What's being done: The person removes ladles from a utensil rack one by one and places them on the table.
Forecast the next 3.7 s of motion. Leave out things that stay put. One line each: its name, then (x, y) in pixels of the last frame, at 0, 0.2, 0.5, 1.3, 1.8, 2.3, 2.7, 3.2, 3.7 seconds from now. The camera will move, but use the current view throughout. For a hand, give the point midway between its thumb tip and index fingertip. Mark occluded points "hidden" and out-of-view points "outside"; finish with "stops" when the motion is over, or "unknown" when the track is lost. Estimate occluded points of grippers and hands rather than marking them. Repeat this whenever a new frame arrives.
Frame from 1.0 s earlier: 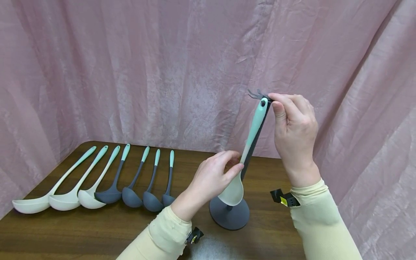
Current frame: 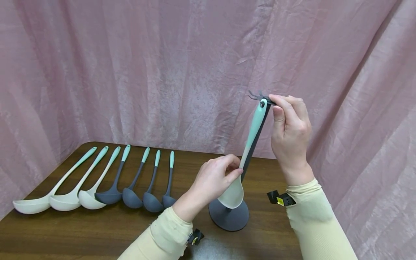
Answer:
cream ladle with mint handle: (245, 155) (244, 155) (244, 155) (243, 154) (242, 153) (241, 153) (240, 152) (235, 150) (225, 150)
left hand: (239, 170) (238, 170) (239, 169) (237, 169) (237, 169) (236, 168) (235, 167) (230, 166) (222, 164)

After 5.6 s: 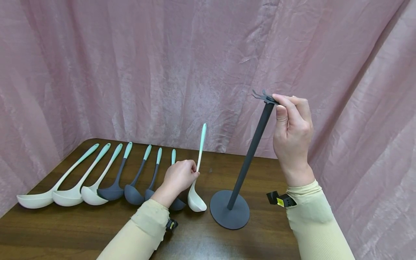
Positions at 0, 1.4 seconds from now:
cream ladle with mint handle: (198, 168) (190, 176)
left hand: (195, 173) (188, 181)

